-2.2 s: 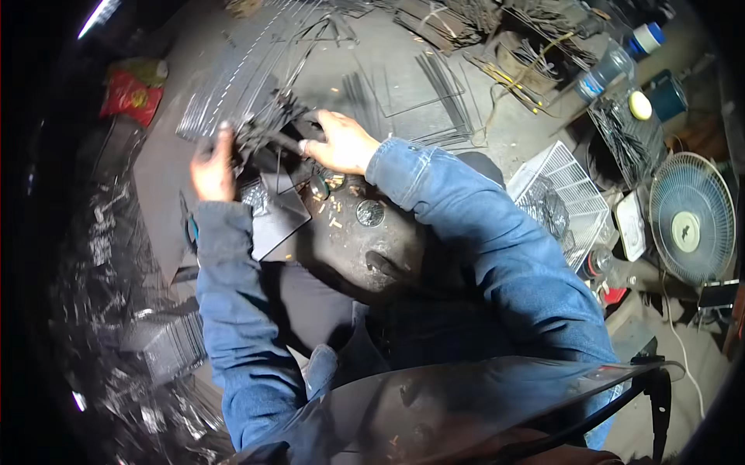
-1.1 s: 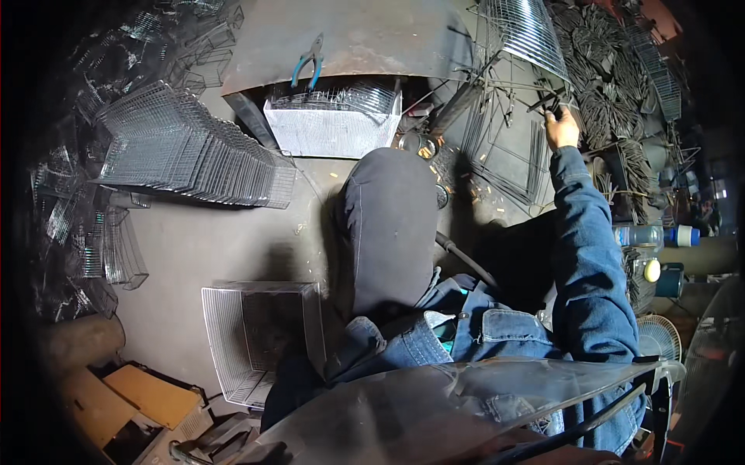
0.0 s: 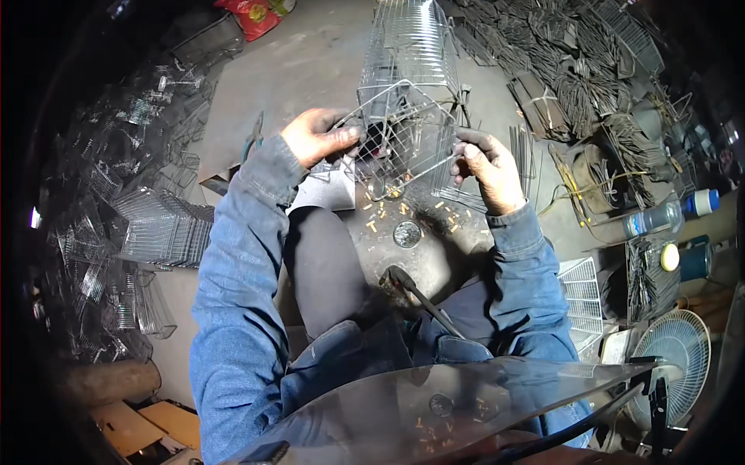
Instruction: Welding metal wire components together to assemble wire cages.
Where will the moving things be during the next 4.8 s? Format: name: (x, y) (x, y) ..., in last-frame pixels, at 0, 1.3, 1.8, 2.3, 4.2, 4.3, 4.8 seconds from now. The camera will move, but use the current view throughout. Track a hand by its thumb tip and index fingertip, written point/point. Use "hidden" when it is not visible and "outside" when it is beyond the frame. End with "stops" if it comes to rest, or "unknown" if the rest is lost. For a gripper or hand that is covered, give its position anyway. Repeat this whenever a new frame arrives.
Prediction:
welding torch: (424, 301) hidden hidden (401, 271) (521, 184) (521, 184) (519, 176)
long wire cage body: (407, 49) (415, 56) (416, 58) hidden (415, 49) (415, 47) (422, 41)
wire mesh end panel: (402, 139) (413, 102) (413, 102) hidden (409, 101) stops
left hand: (362, 135)/(366, 133) (432, 125)/(439, 70) (427, 122)/(439, 73) unknown
right hand: (470, 149)/(460, 133) (445, 137)/(449, 139) (439, 139)/(443, 140) (395, 286)/(396, 274) (503, 232)/(496, 213) (500, 234)/(495, 216) (498, 230)/(493, 205)

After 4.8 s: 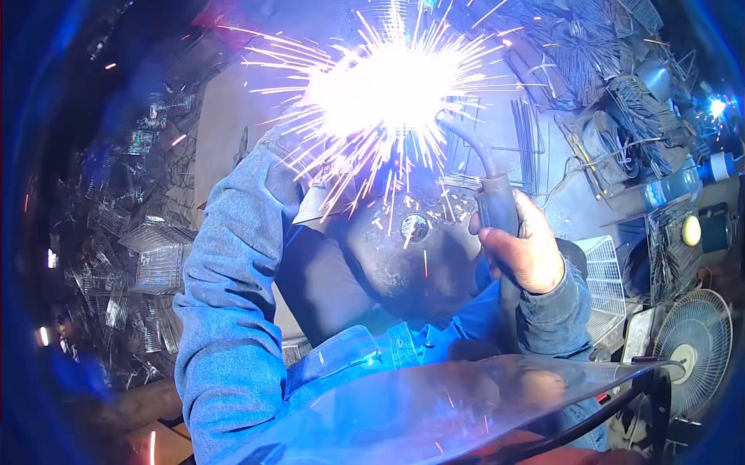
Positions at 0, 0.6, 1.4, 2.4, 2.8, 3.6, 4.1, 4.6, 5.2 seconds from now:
welding torch: (494, 186) (492, 185) (529, 132) (507, 138) (507, 140) (491, 147) (496, 143) (488, 136) (482, 137)
long wire cage body: (382, 29) (391, 34) (365, 32) (353, 39) (352, 40) (354, 38) stops
wire mesh end panel: (382, 97) (387, 100) (288, 31) (274, 58) (276, 61) (273, 61) (274, 66) stops
rotating metal rod jig: hidden hidden (422, 84) (453, 70) stops
left hand: (400, 110)/(393, 56) (394, 113)/(393, 59) (413, 80)/(471, 44) (449, 73)/(466, 34) (444, 66)/(444, 32) (444, 59)/(449, 19) (448, 58)/(447, 22) (446, 51)/(443, 21) (440, 50)/(443, 21)
right hand: (490, 235)/(483, 206) (488, 238)/(480, 202) (528, 157)/(519, 149) (497, 166)/(496, 152) (496, 168)/(495, 153) (487, 167)/(479, 161) (491, 160)/(476, 156) (486, 151)/(472, 146) (474, 152)/(470, 150)

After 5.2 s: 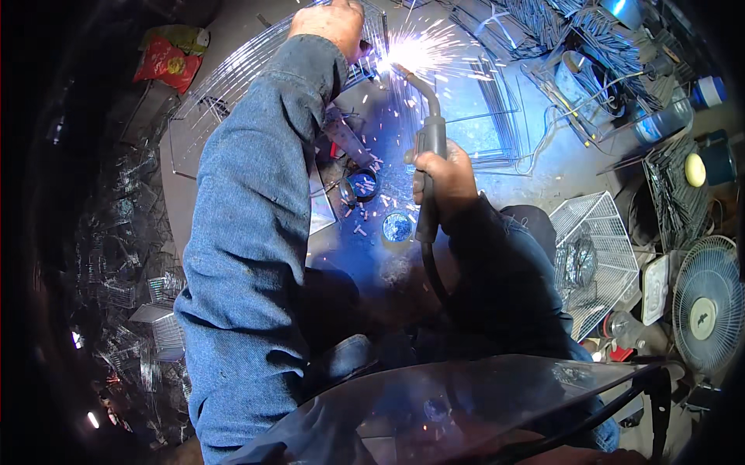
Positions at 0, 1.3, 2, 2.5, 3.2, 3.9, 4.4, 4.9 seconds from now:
welding torch: (434, 126) (420, 296) stops
long wire cage body: (258, 64) (272, 81) (264, 85) (257, 67) (213, 148) (213, 148) (213, 148) (229, 124)
wire mesh end panel: (189, 139) (302, 25) (299, 24) (275, 24) hidden hidden hidden hidden
wire mesh end panel: hidden hidden hidden (582, 188) (286, 162) (304, 152) (317, 153) (298, 149)
rotating metal rod jig: (355, 77) (355, 77) (355, 77) (303, 145) (285, 137) stops
left hand: (356, 44)/(350, 10) (238, 113)/(229, 85) (218, 122)/(209, 98) (265, 101)/(249, 79) (240, 158)/(226, 134) (250, 154)/(253, 124) (306, 150)/(279, 101) (303, 158)/(277, 97)
right hand: (421, 156)/(417, 152) (574, 283)/(585, 286) (573, 270)/(573, 271) (612, 222)/(605, 214) (336, 141)/(348, 119) (361, 118)/(370, 112) (367, 135)/(373, 128) (352, 158)/(354, 138)

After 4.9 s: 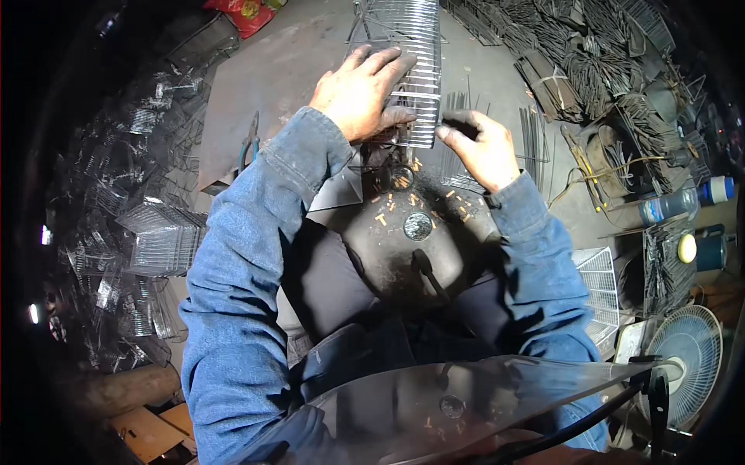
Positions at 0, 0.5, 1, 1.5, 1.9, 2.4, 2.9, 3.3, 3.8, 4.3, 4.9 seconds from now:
welding torch: (432, 279) (407, 261) (508, 189) (499, 206) (498, 207) (497, 205) (508, 197) (507, 198) (575, 167) (564, 124) (558, 118)
long wire cage body: (402, 46) (419, 60) (416, 72) (424, 77) (424, 79) (424, 75) (415, 66) (410, 66) (428, 45) (455, 32) (411, 18)
wire mesh end panel: (405, 105) (395, 110) (378, 115) (378, 118) (377, 117) (380, 117) (373, 114) (370, 115) (412, 113) (493, 50) (498, 54)
rotating metal rod jig: (387, 79) (387, 79) (387, 79) (387, 79) (387, 79) (387, 79) (387, 79) (396, 86) (409, 96) (455, 82) (457, 77)
left hand: (406, 114)/(410, 56) (394, 111)/(403, 55) (371, 113)/(388, 56) (370, 116)/(386, 58) (372, 116)/(387, 58) (371, 118)/(383, 57) (371, 115)/(385, 58) (374, 113)/(379, 60) (410, 118)/(416, 56) (459, 66)/(504, 30) (470, 66)/(510, 28)
right hand: (447, 131)/(450, 117) (408, 271)/(409, 261) (513, 236)/(500, 206) (504, 249)/(481, 227) (502, 248)/(481, 221) (491, 253)/(481, 219) (494, 251)/(486, 220) (494, 253)/(486, 220) (561, 210)/(547, 176) (535, 157)/(535, 143) (531, 158)/(533, 145)

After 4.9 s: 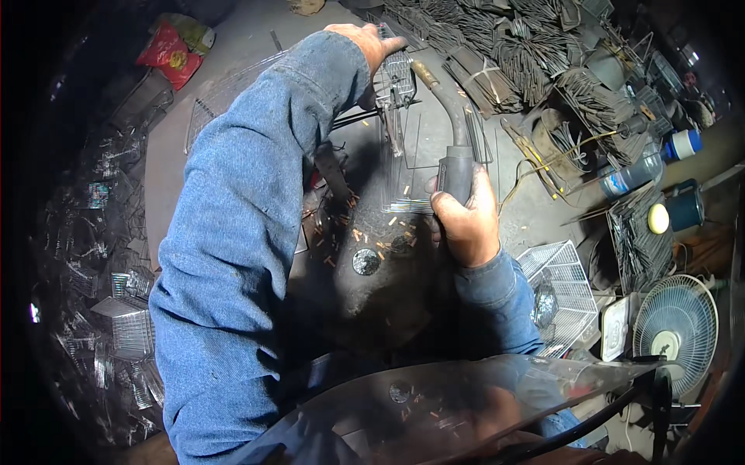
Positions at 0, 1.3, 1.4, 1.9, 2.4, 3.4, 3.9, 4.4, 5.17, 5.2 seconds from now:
welding torch: (460, 153) (472, 178) (474, 178) (474, 179) (466, 183) (423, 240) (428, 213) (408, 269) (384, 334) (383, 335)
long wire cage body: (274, 79) (270, 79) (270, 78) (267, 76) (268, 94) (370, 192) (110, 334) hidden hidden hidden
wire mesh end panel: (396, 77) (393, 77) (394, 76) (390, 76) (373, 64) (503, 116) hidden hidden hidden hidden
long wire cage body: hidden hidden hidden hidden hidden hidden hidden (116, 322) (104, 325) (96, 322)
left hand: (365, 102)/(407, 42) (357, 98)/(405, 37) (358, 97)/(401, 37) (348, 69)/(390, 41) (358, 81)/(376, 47) (288, 119)/(291, 113) (139, 349)/(107, 329) (149, 349)/(141, 329) (114, 359)/(110, 343) (108, 359)/(103, 341)
right hand: (444, 196)/(446, 178) (458, 211)/(459, 191) (457, 209)/(458, 190) (456, 209)/(455, 193) (474, 194)/(474, 182) (432, 190)/(429, 182) (448, 190)/(444, 181) (461, 266)/(461, 267) (423, 317)/(420, 302) (423, 318)/(420, 303)

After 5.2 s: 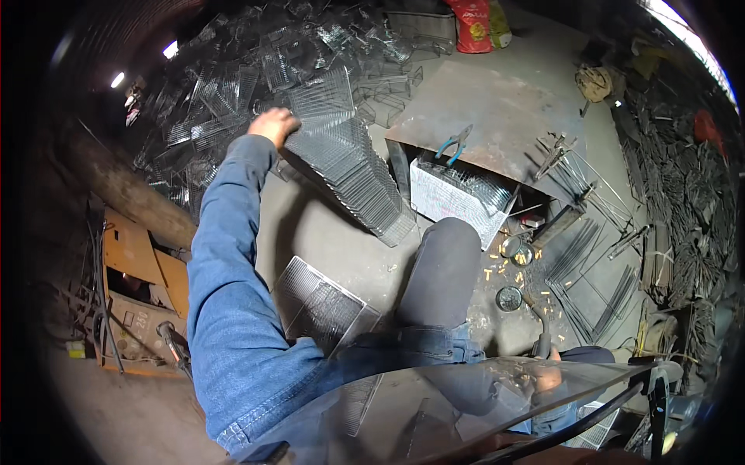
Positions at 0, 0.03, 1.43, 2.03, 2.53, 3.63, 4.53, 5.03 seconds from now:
welding torch: (542, 337) (542, 337) hidden (499, 348) stops
long wire cage body: (312, 107) (311, 96) (608, 162) stops
wire mesh end panel: hidden hidden hidden hidden hidden (334, 324) (493, 233) (586, 244)
left hand: (279, 131)/(293, 121) (276, 124)/(292, 111) (557, 129)/(546, 131) (585, 187)/(568, 183) (337, 334)/(329, 330) (346, 333)/(333, 322) (473, 212)/(484, 193) (562, 231)/(563, 215)
right hand: (536, 358)/(541, 348) (535, 359)/(541, 348) (670, 208)/(661, 220) (596, 223)/(605, 219) (628, 237)/(640, 235) (638, 236)/(645, 226) (542, 275)/(551, 238) (596, 261)/(609, 248)

